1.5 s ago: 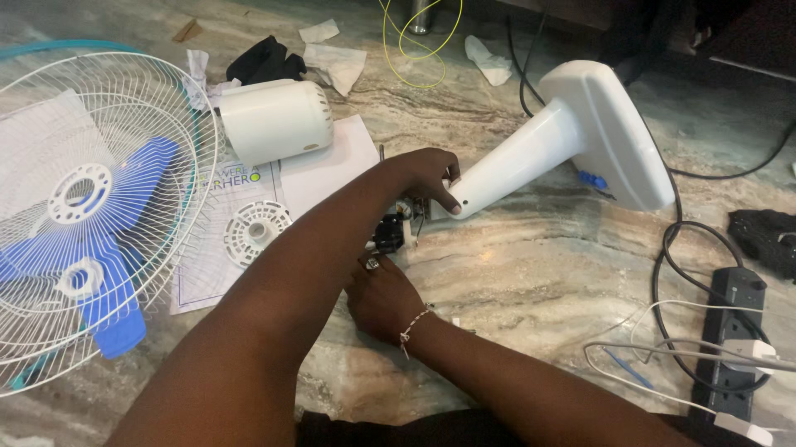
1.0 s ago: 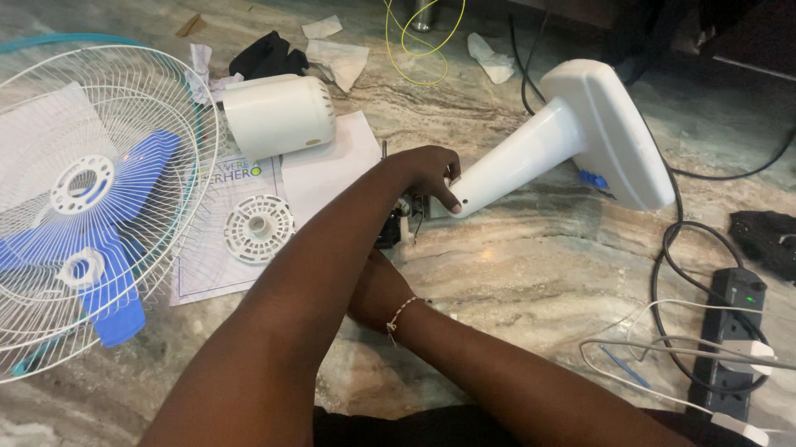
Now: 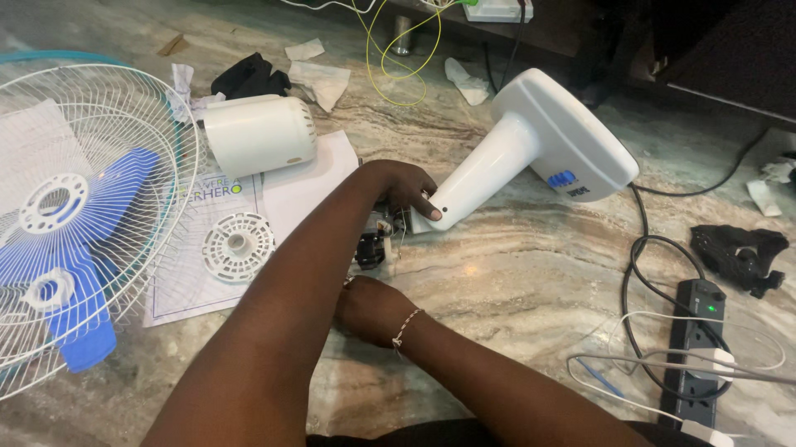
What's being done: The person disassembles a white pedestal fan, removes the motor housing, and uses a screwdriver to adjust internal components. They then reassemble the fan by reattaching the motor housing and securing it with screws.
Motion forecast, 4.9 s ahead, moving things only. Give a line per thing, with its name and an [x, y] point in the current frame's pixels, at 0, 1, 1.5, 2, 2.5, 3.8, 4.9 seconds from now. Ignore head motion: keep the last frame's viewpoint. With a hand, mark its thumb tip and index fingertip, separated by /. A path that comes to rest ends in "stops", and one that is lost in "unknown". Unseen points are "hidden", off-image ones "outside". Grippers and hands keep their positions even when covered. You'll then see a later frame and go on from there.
right hand: [345, 317]/[345, 312] [452, 232]/[452, 212] [442, 224]/[447, 196] [443, 224]/[446, 216] [441, 224]/[451, 216] [442, 226]/[445, 221] [465, 204]/[461, 204]

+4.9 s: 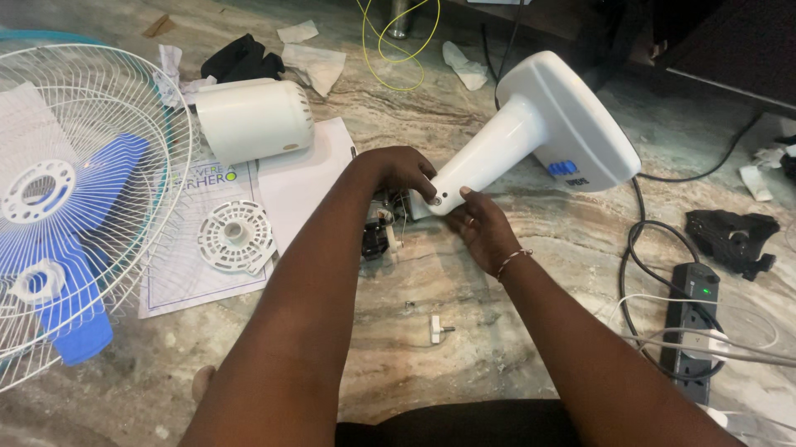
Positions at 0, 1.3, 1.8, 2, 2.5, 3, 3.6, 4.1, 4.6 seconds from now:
white fan stand with base: [532, 125] [531, 129] [546, 145] [557, 156] [557, 177] [542, 201] [542, 206] [558, 186] [559, 185]
metal fan motor: [378, 231] [378, 231] [372, 242] [357, 247] [337, 279] [332, 316] [316, 350] [342, 375] [342, 375]
green-handled screwdriver: hidden hidden hidden hidden hidden [431, 201] [431, 201] [431, 201] [452, 200]
left hand: [427, 202]/[436, 190] [429, 204]/[436, 192] [435, 223]/[431, 187] [440, 227]/[439, 181] [428, 241]/[439, 203] [424, 267]/[432, 251] [430, 241]/[417, 236] [433, 189]/[425, 180] [443, 206]/[453, 199]
right hand: [464, 193]/[459, 193] [457, 184]/[449, 199] [457, 194]/[450, 199] [470, 188]/[454, 195] [465, 203]/[456, 201] [477, 238]/[445, 226] [452, 228]/[450, 227] [471, 216]/[465, 215] [472, 215]/[469, 218]

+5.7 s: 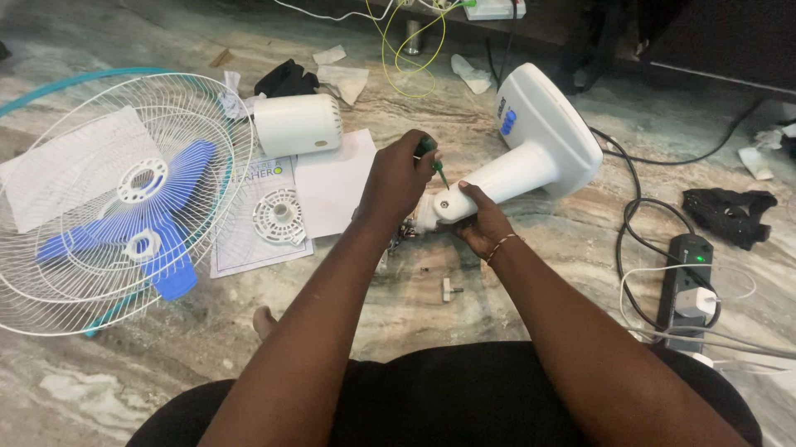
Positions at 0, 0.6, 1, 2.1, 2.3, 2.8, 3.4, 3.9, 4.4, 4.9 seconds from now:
green-handled screwdriver: [434, 159] [442, 177] [449, 182] [456, 180] [445, 178] [443, 176] [447, 181] [457, 181] [465, 185] [461, 180]
left hand: [437, 154]/[429, 146] [445, 176]/[438, 166] [445, 186]/[446, 180] [465, 188]/[461, 175] [452, 184]/[451, 170] [449, 180]/[448, 164] [449, 190]/[454, 155] [462, 187]/[460, 155] [472, 192]/[469, 174] [460, 185]/[463, 161]
right hand: [464, 185]/[459, 187] [469, 184]/[464, 185] [491, 181]/[483, 189] [495, 178]/[458, 188] [493, 177]/[449, 193] [495, 188]/[456, 201] [493, 188]/[461, 199] [490, 191]/[462, 202] [489, 190]/[452, 196] [484, 191]/[459, 202]

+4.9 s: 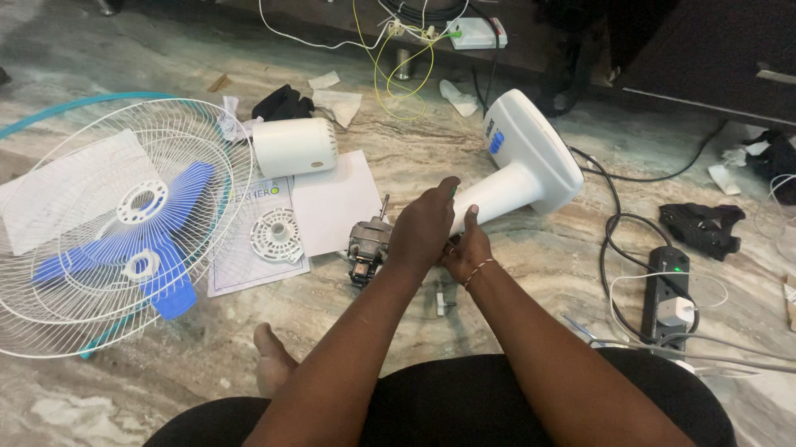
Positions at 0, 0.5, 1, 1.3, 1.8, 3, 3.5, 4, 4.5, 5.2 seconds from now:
green-handled screwdriver: [453, 199] [455, 195] [440, 194] [441, 188] [442, 189] [434, 200] [432, 201] [438, 201] stops
left hand: [452, 204]/[454, 180] [456, 196]/[457, 181] [452, 195]/[450, 180] [442, 187]/[444, 170] [448, 193]/[444, 174] [436, 195]/[432, 170] [435, 196]/[432, 169] [448, 200]/[453, 178] [447, 205]/[447, 184] [444, 207]/[440, 190]
right hand: [476, 208]/[452, 220] [477, 208]/[450, 215] [478, 209]/[453, 218] [477, 209]/[453, 217] [478, 209]/[450, 217] [476, 208]/[455, 219] [477, 207]/[454, 217] [477, 207]/[452, 217] [476, 207]/[451, 215] [447, 200]/[433, 175]

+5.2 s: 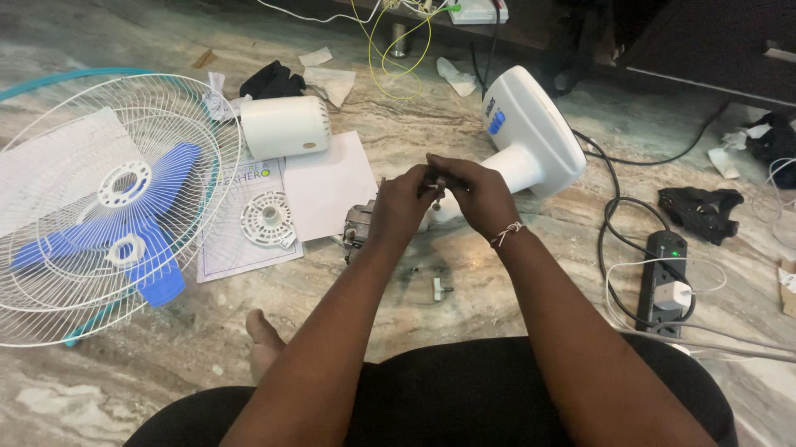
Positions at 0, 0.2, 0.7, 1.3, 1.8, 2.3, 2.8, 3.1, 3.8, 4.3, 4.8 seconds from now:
white fan stand with base: [522, 159] [522, 159] [521, 159] [522, 158] [519, 159] [509, 152] [509, 152] [509, 152] [521, 147] [547, 145] [549, 150]
metal fan motor: [358, 227] [358, 227] [358, 227] [358, 227] [358, 227] [384, 236] [375, 216] [371, 219] [374, 232] [389, 215] [391, 221]
green-handled screwdriver: [438, 185] [439, 187] [438, 184] [431, 192] [432, 193] [456, 188] [488, 220] [490, 237] [488, 247] stops
left hand: [440, 190]/[436, 173] [436, 214]/[427, 186] [426, 224]/[425, 193] [430, 219]/[427, 197] [422, 220]/[428, 195] [408, 218]/[407, 191] [364, 224]/[344, 212] [370, 206]/[333, 193] [397, 238]/[353, 199] [412, 242]/[374, 196] [411, 246]/[383, 200]
right hand: [444, 183]/[429, 157] [441, 184]/[434, 162] [436, 183]/[428, 165] [432, 193]/[424, 172] [435, 188]/[428, 171] [460, 186]/[455, 165] [474, 209]/[465, 190] [476, 226]/[476, 214] [472, 174]/[471, 188] [497, 157]/[474, 162] [504, 160]/[482, 172]

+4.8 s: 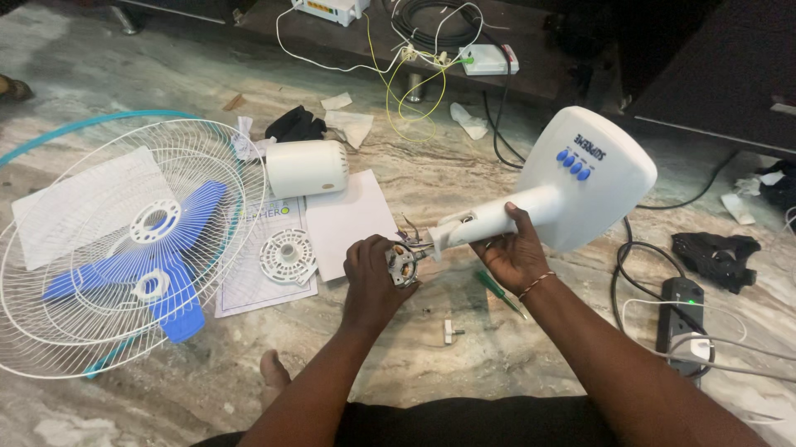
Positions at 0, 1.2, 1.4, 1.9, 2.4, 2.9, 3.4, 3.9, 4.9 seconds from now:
white fan stand with base: [553, 199] [543, 205] [528, 209] [528, 217] [524, 213] [520, 210] [515, 206] stops
metal fan motor: [398, 263] [401, 271] [401, 271] [383, 270] [373, 273] [362, 273] stops
green-handled screwdriver: [496, 289] [496, 289] [496, 289] [496, 289] [496, 289] [496, 289] [484, 272] [469, 241] [443, 251]
left hand: [418, 286]/[391, 241] [412, 299]/[391, 238] [408, 302]/[392, 247] [393, 294]/[383, 253] [386, 299]/[379, 259] [453, 289]/[435, 237] [451, 282]/[436, 250] [447, 277]/[435, 247] [442, 272]/[433, 250]
right hand: [511, 204]/[490, 213] [514, 219]/[492, 223] [514, 226]/[495, 217] [504, 216]/[500, 220] [499, 216]/[495, 219] [499, 217]/[497, 221] [478, 279]/[482, 265] [463, 246]/[465, 232] [450, 262]/[444, 247]

